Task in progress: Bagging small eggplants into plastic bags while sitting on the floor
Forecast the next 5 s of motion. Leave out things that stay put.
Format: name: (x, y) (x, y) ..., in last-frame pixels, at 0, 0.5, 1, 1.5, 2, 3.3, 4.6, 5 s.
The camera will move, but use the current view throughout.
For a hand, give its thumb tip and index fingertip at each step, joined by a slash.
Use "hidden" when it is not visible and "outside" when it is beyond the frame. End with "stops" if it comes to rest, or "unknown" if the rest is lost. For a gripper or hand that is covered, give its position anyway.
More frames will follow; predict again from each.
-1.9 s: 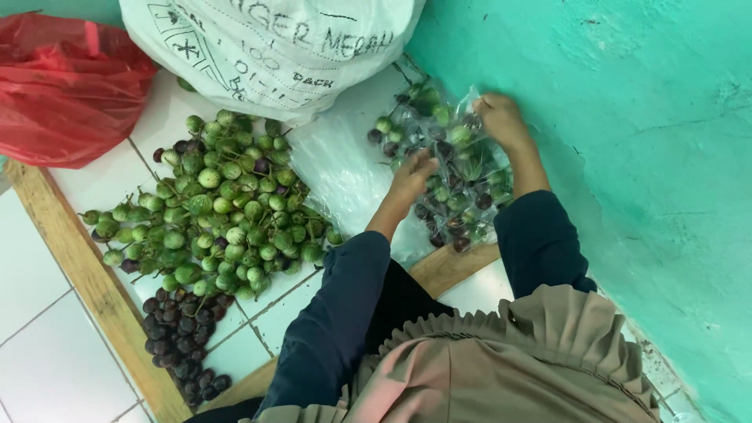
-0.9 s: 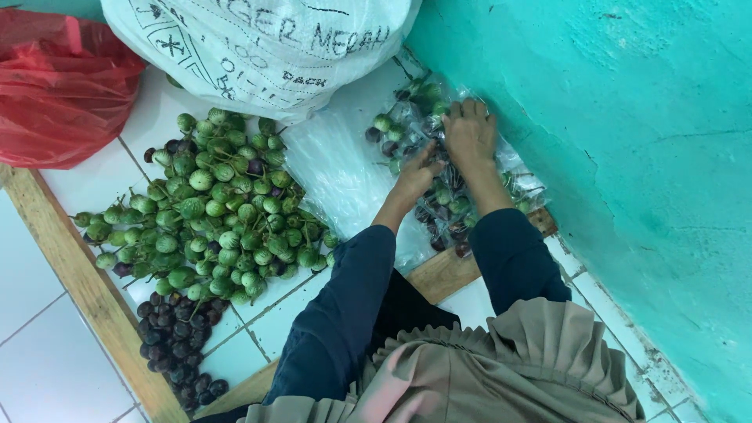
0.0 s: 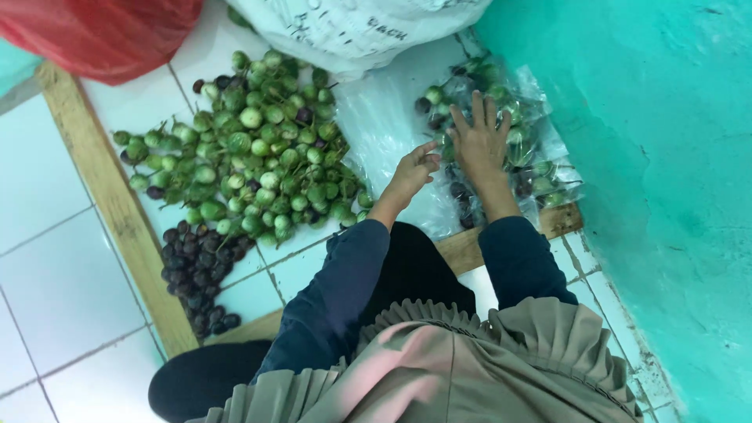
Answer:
pink cloth: hidden (306, 331) (297, 347) (288, 345) (291, 345) (220, 400) (237, 395) (244, 390)
small dark purple eggplant: hidden hidden hidden hidden (219, 262) (271, 324) hidden (261, 335)
left hand: (437, 163)/(434, 143) (288, 244)/(286, 229) (234, 300)/(235, 289) (218, 270)/(212, 257) (225, 270)/(220, 263) (254, 318)/(266, 313) (259, 343)/(265, 327) (260, 342)/(268, 330)
right hand: (450, 128)/(454, 109) (293, 257)/(290, 239) (308, 319)/(295, 304) (312, 323)/(302, 308) (312, 315)/(300, 306) (243, 351)/(225, 335) (251, 348)/(236, 340) (254, 344)/(247, 336)

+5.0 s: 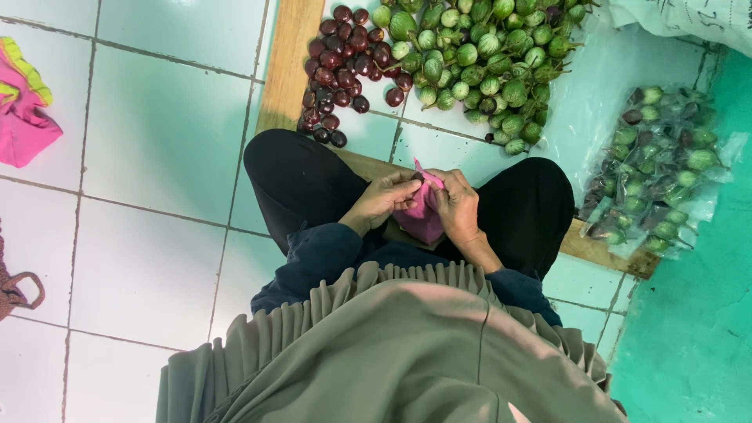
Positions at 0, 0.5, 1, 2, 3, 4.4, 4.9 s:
small dark purple eggplant: (417, 179) (418, 181) (419, 184) (418, 182) (427, 197) hidden hidden
left hand: (420, 183)/(419, 179) (413, 172)/(415, 170) (418, 179)/(419, 179) (417, 174)/(417, 174) (439, 195)/(439, 188) (577, 161)/(581, 149) (585, 129)/(562, 138)
right hand: (427, 181)/(426, 170) (417, 184)/(418, 164) (425, 178)/(422, 170) (424, 177)/(428, 174) (436, 184)/(440, 180) (602, 149)/(617, 137) (612, 135)/(607, 138)

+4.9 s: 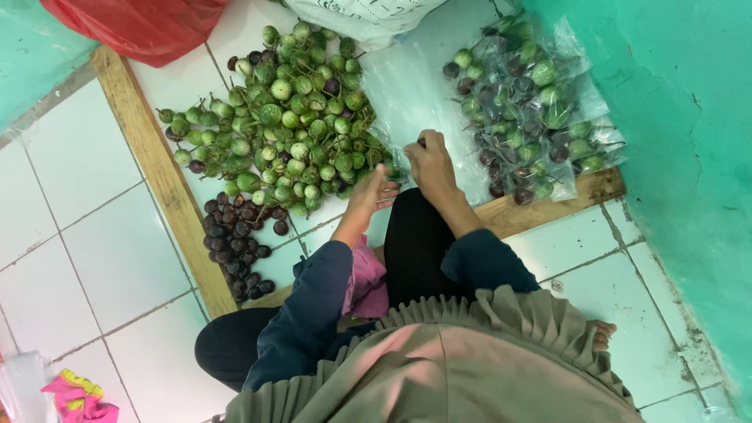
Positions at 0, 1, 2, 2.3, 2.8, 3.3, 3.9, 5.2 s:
pink cloth: (365, 282) (365, 282) (365, 282) (365, 282) (365, 282) (365, 282) (358, 284) (337, 307)
clear plastic bag: (402, 147) (301, 267) (301, 298) (302, 301) (289, 275) (262, 231) (243, 220) (243, 220)
small dark purple eggplant: hidden (307, 264) (266, 309) (269, 313) (268, 309) (248, 279) (291, 244) (291, 244)
left hand: (378, 165)/(388, 171) (263, 282)/(262, 275) (277, 310)/(280, 298) (276, 324)/(274, 309) (255, 304)/(257, 293) (262, 247)/(258, 231) (277, 229)/(278, 218) (311, 299)/(325, 280)
right hand: (406, 148)/(408, 152) (295, 283)/(286, 256) (251, 317)/(234, 314) (251, 307)/(230, 306) (226, 289)/(208, 286) (254, 247)/(239, 236) (339, 282)/(331, 264) (300, 307)/(286, 306)

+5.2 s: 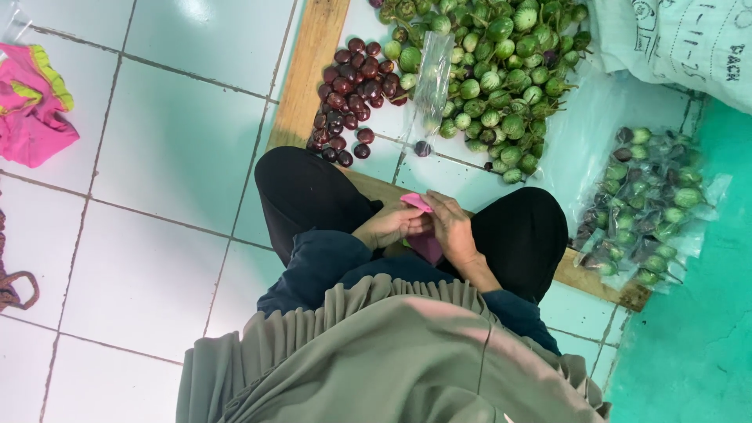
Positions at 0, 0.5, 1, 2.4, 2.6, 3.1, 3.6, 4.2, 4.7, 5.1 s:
pink cloth: (422, 229) (419, 232) (426, 234) (427, 230) (427, 230) (435, 226) (429, 233) (440, 226) (430, 239) (437, 236)
left hand: (429, 208)/(432, 201) (423, 199)/(420, 197) (429, 195)/(429, 197) (422, 195)/(426, 187) (421, 200)/(425, 188) (429, 191)/(425, 191) (426, 197)/(431, 193) (429, 188)/(429, 195) (427, 200)/(433, 200) (434, 208)/(439, 205)
right hand: (430, 208)/(422, 198) (416, 214)/(420, 186) (425, 200)/(435, 208) (422, 205)/(417, 184) (433, 201)/(418, 188) (452, 194)/(450, 170) (428, 206)/(425, 193) (456, 194)/(466, 180) (427, 207)/(424, 194) (439, 199)/(438, 192)

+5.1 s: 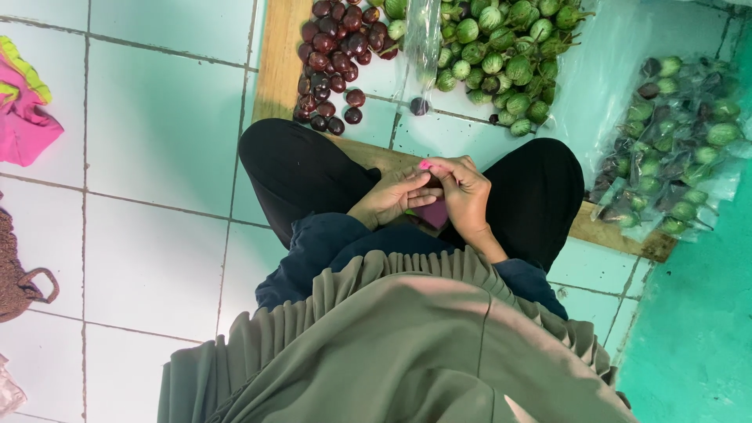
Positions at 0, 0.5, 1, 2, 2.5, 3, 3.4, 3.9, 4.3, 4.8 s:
pink cloth: (431, 207) (426, 210) (432, 190) (432, 190) (432, 190) (432, 190) (432, 190) (430, 191) (428, 187) (432, 185)
clear plastic bag: (422, 52) (422, 52) (422, 52) (425, 34) (432, 54) (411, 94) (408, 90) (390, 71) (406, 38) (400, 38)
small dark purple eggplant: (419, 106) (419, 106) (419, 106) (419, 106) (418, 110) (415, 115) (413, 119) (396, 115) hidden hidden
small dark purple eggplant: (431, 181) (425, 166) (419, 153) (465, 170) (474, 144) (431, 71) (407, 87) (379, 107) (378, 103) (377, 100)
left hand: (429, 176)/(434, 171) (424, 167)/(429, 170) (416, 152)/(419, 142) outside (430, 40)/(431, 45) (415, 101)/(413, 110) (408, 111)/(404, 111) (380, 70)/(382, 69) (407, 58)/(426, 45) (437, 65)/(447, 51)
right hand: (430, 167)/(427, 160) (425, 178)/(416, 163) (452, 162)/(458, 153) (468, 165)/(463, 162) (474, 142)/(473, 131) (421, 76)/(432, 51) (493, 75)/(488, 64) (449, 155)/(468, 144) (452, 156)/(462, 149) (454, 157)/(454, 153)

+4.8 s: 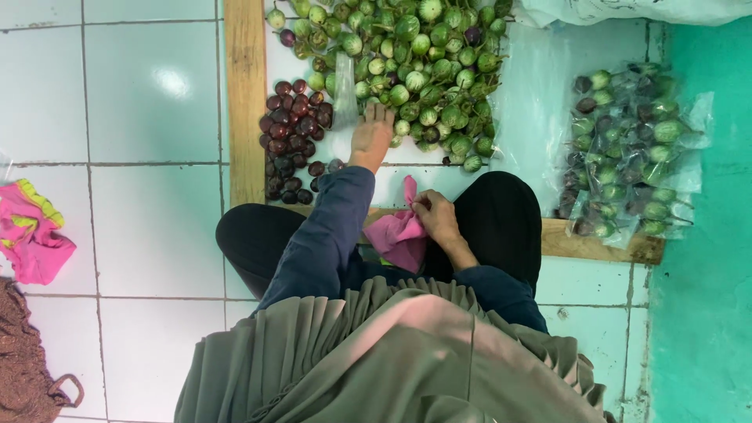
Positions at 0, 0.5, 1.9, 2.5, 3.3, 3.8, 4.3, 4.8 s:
pink cloth: (397, 235) (400, 232) (388, 239) (408, 227) (377, 252) (375, 250) (377, 249) (390, 248)
small green eggplant: hidden hidden (388, 215) (390, 235) (382, 223) (383, 222) (384, 221) (391, 224)
left hand: (382, 127)/(387, 115) (374, 116)/(377, 104) (397, 216)/(393, 203) (392, 228)/(393, 219) (380, 214)/(385, 208) (374, 212)/(381, 207) (379, 214)/(380, 210) (407, 226)/(399, 215)
right hand: (416, 204)/(416, 199) (416, 200)/(417, 196) (398, 205)/(395, 198) (433, 192)/(426, 192) (376, 218)/(383, 220) (380, 222)/(373, 206) (386, 222)/(379, 208) (392, 204)/(400, 221)

